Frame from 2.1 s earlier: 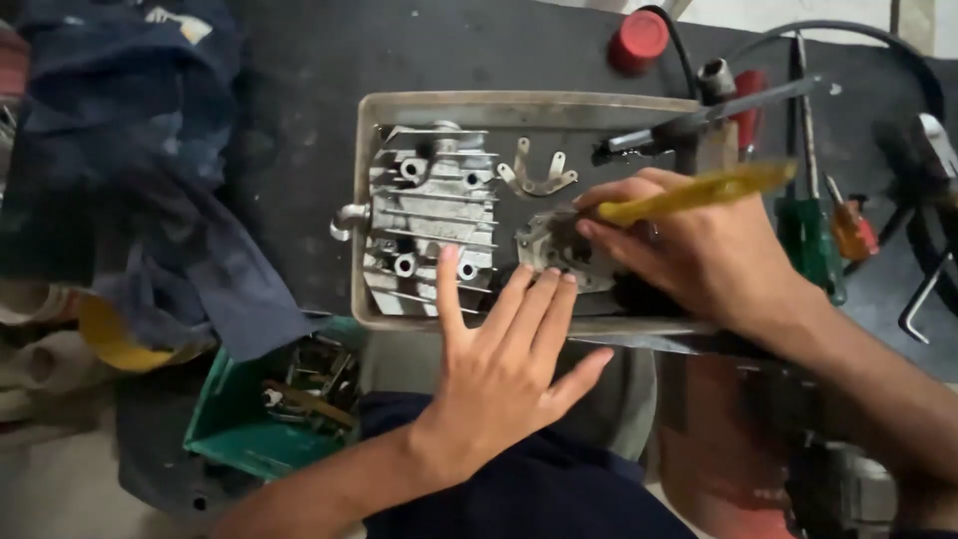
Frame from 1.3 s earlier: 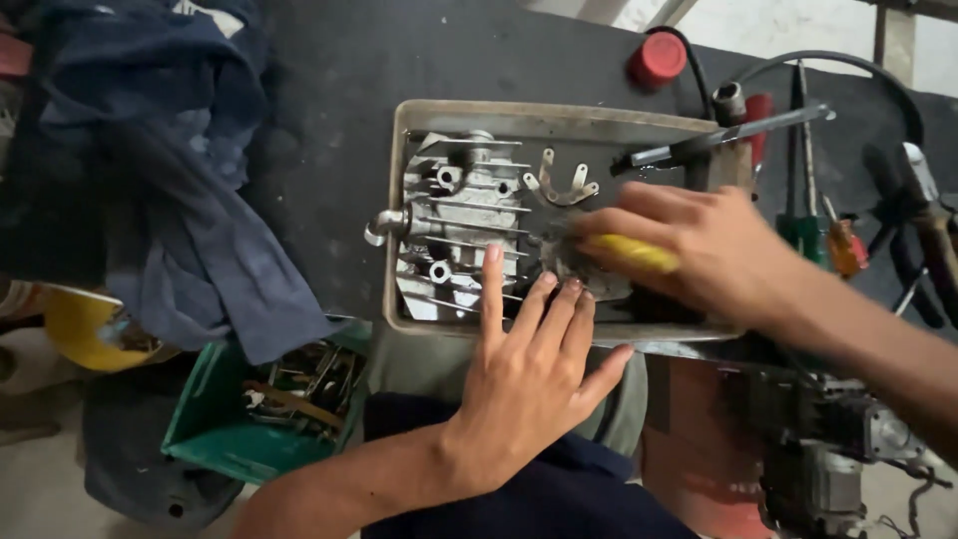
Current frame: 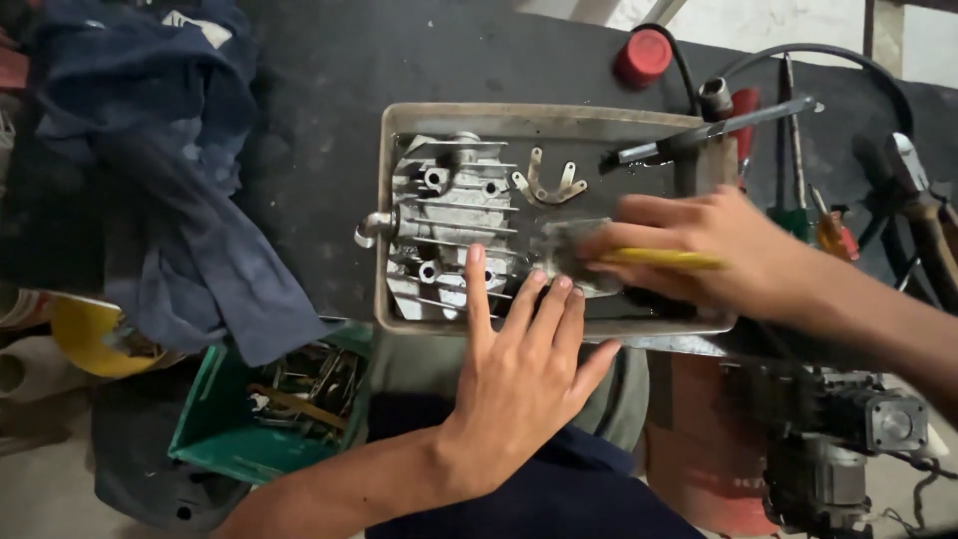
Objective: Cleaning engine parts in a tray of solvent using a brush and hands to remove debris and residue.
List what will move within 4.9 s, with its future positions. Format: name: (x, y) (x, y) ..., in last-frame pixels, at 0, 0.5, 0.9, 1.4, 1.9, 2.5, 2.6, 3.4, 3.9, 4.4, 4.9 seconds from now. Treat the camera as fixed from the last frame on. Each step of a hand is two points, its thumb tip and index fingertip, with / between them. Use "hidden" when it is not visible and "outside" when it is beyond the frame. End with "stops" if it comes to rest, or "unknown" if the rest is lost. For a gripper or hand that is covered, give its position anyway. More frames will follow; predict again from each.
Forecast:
yellow-handled paintbrush: (629, 256) (603, 244) (576, 246) (599, 234) (623, 227) (696, 106) (656, 95) (597, 91) stops
black wire brush: (707, 132) (707, 132) (707, 132) (707, 132) (707, 132) (707, 136) (708, 137) (709, 143) (721, 230) (662, 278) (667, 241)
flat metal valve plate: (578, 258) (581, 263) (583, 265) (581, 260) (579, 260) (586, 255) (586, 256) (586, 258) (610, 252) (601, 243) (602, 252)
left hand: (623, 345)/(574, 290) (626, 341)/(576, 292) (629, 339)/(576, 292) (627, 340)/(579, 289) (624, 339)/(579, 289) (620, 344)/(580, 291) (621, 343)/(581, 292) (620, 346)/(584, 298) (622, 351)/(602, 307) (619, 343)/(594, 314) (618, 344)/(595, 316)
right hand: (612, 258)/(583, 248) (577, 261)/(559, 243) (554, 258)/(545, 250) (578, 255)/(560, 240) (640, 215)/(586, 236) (645, 150)/(646, 125) (625, 141)/(634, 106) (693, 169)/(673, 131) (677, 258)/(631, 223) (606, 285)/(588, 263) (618, 242)/(605, 230)

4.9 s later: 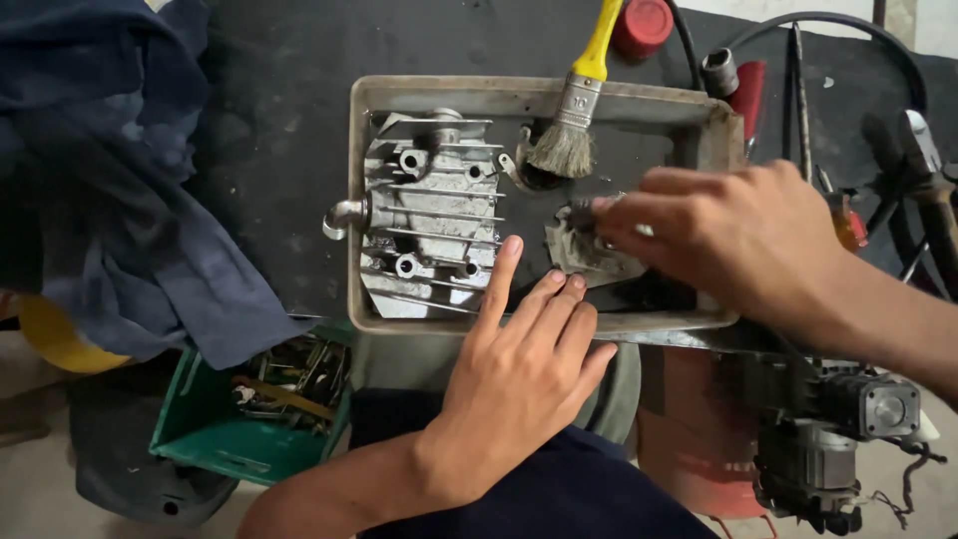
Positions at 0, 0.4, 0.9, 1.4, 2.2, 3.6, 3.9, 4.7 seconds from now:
black wire brush: (666, 232) (666, 234) (643, 251) (657, 255) (662, 256) (682, 269) (697, 269) (681, 259)
right hand: (613, 233)/(599, 220) (611, 238)/(605, 222) (583, 249)/(570, 223) (610, 265)/(597, 241) (616, 271)/(600, 237) (637, 281)/(615, 247) (650, 280)/(635, 249) (634, 259)/(618, 249)

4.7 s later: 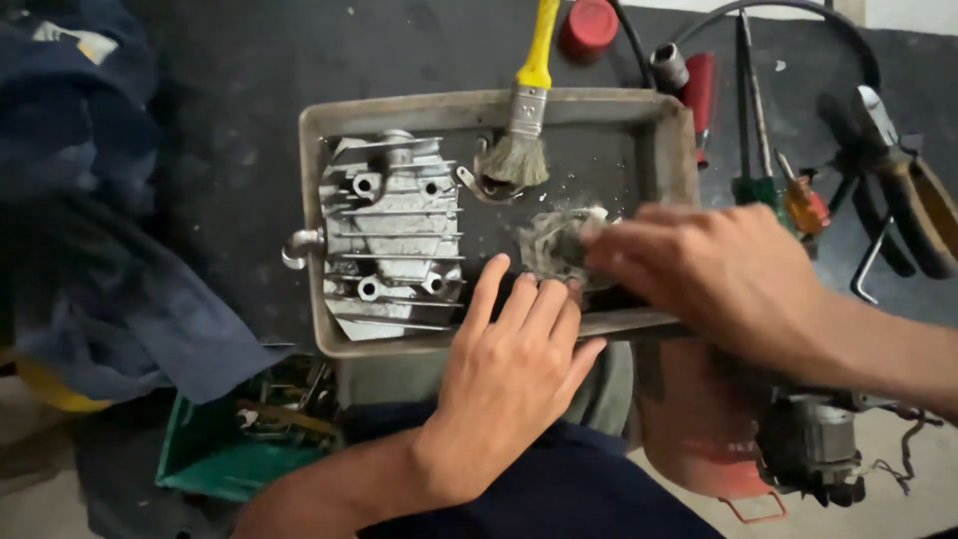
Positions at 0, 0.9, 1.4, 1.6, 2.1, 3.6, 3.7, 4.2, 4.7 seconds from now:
black wire brush: (651, 253) (791, 117) (769, 131) (716, 131) (649, 159) (703, 138) stops
flat metal valve plate: (569, 247) (605, 175) (605, 160) stops
left hand: (604, 341)/(568, 299) (711, 361)/(606, 216) (701, 363)/(620, 213) (493, 312)/(490, 297) (480, 268)/(492, 286) (505, 224)/(500, 230) (493, 215)/(492, 257) (518, 249)/(504, 253) (503, 236)/(508, 254)
right hand: (603, 258)/(589, 248) (736, 130)/(734, 106) (715, 141)/(716, 109) (681, 137)/(683, 101) (630, 176)/(621, 146) (657, 138)/(664, 116) stops

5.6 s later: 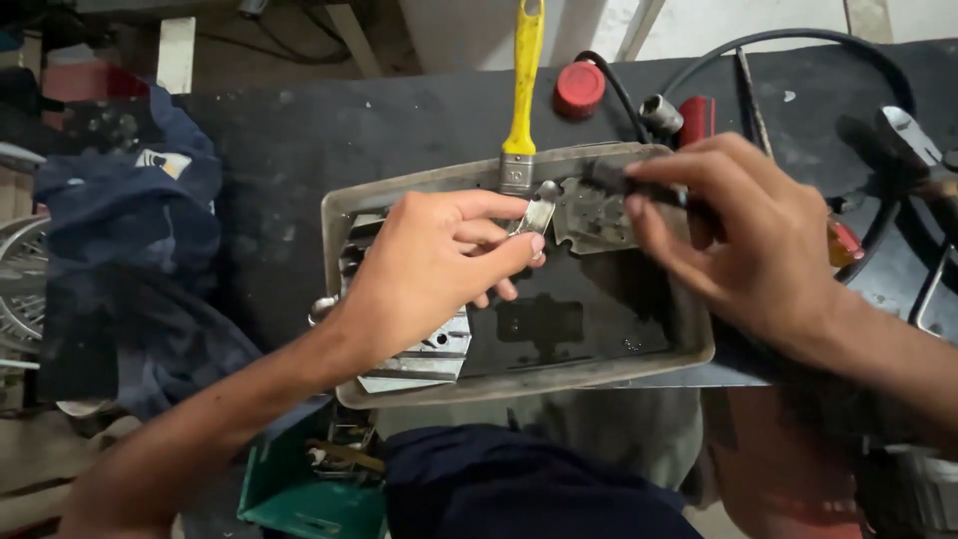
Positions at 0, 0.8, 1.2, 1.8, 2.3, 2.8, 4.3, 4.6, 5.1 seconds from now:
black wire brush: (686, 196) (642, 221) (630, 243) (620, 251) (619, 249) (621, 244) (620, 194) (621, 196) (629, 235)
left hand: (539, 242)/(534, 210) (539, 266)/(534, 237) (538, 261)/(536, 232) (530, 252)/(535, 215) (510, 230)/(534, 202) (509, 229)/(534, 193) (521, 245)/(548, 210) (517, 248)/(543, 217) (515, 243)/(518, 241)
right hand: (634, 207)/(646, 172) (583, 226)/(593, 205) (588, 264)/(583, 241) (577, 271)/(578, 243) (578, 275)/(578, 242) (579, 266)/(578, 233) (579, 205)/(566, 187) (584, 203)/(574, 186) (633, 284)/(597, 261)

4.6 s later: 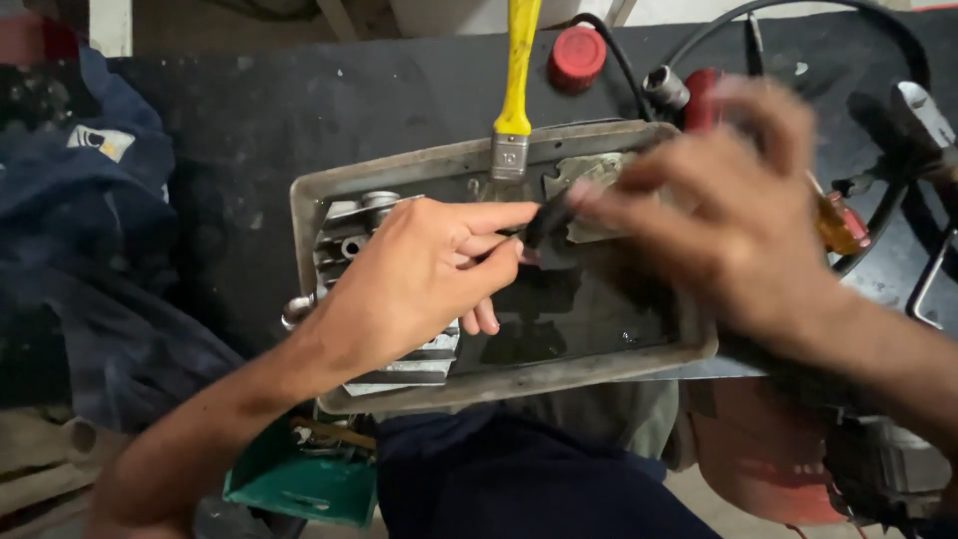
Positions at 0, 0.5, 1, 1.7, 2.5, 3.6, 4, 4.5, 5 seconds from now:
yellow-handled paintbrush: (515, 108) (515, 108) (511, 110) (500, 136) (531, 157) (675, 289) (658, 294) (803, 160) (805, 178)
black wire brush: (636, 198) (642, 238) (629, 262) stops
small thin metal strip: (545, 217) (544, 207) (441, 258) (512, 218) (484, 272) (513, 234) (509, 239) (534, 219) (549, 205)
left hand: (517, 250)/(543, 212) (514, 244)/(515, 238) (484, 241)/(479, 249) (518, 251)/(511, 256) (472, 300)/(475, 317) (506, 263)/(514, 203) (503, 258)/(536, 218) (532, 225)/(522, 254) (548, 201)/(537, 212)
right hand: (587, 196)/(578, 179) (638, 283)/(599, 258) (512, 95)/(536, 79) (527, 253)/(522, 251) (520, 192)/(521, 162) (555, 219)/(575, 207) (546, 244)/(553, 220) (646, 114)/(681, 88) (630, 167)/(634, 142)

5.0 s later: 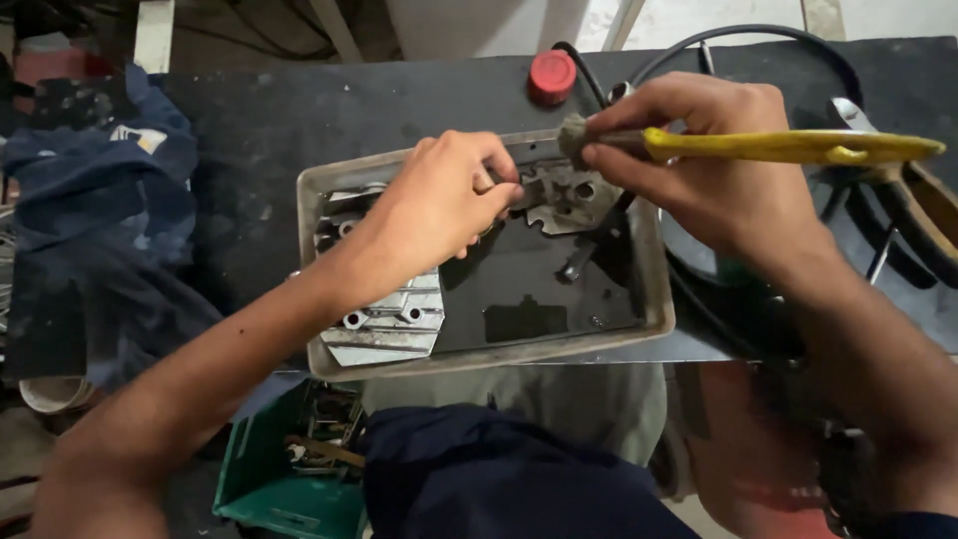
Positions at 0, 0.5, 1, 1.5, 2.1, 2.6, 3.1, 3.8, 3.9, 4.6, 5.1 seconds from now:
yellow-handled paintbrush: (711, 145) (668, 149) (655, 157) (567, 175) (517, 181) (579, 126) (583, 161) (541, 155) (566, 164) (536, 151) (586, 139)
small thin metal strip: (524, 193) (518, 205) (527, 193) (509, 207) (502, 214) (506, 208) (507, 210) (510, 211) (511, 207) (515, 213) (514, 205)
left hand: (523, 190)/(514, 200) (510, 218)/(506, 209) (505, 237)/(526, 208) (471, 268)/(512, 240) (480, 275)/(509, 243) (465, 266)/(503, 247) (467, 265)/(488, 254) (490, 273)/(500, 250) (488, 273)/(499, 252) (501, 286)/(505, 257) (475, 267)/(500, 240)
right hand: (587, 154)/(589, 133) (568, 170)/(568, 150) (574, 179)/(567, 158) (538, 198)/(523, 193) (516, 216)/(504, 195) (562, 174)/(548, 159) (593, 208)/(566, 191) (528, 198)/(514, 191) (564, 196)/(535, 187) (525, 182)/(511, 174) (566, 185)/(554, 172)

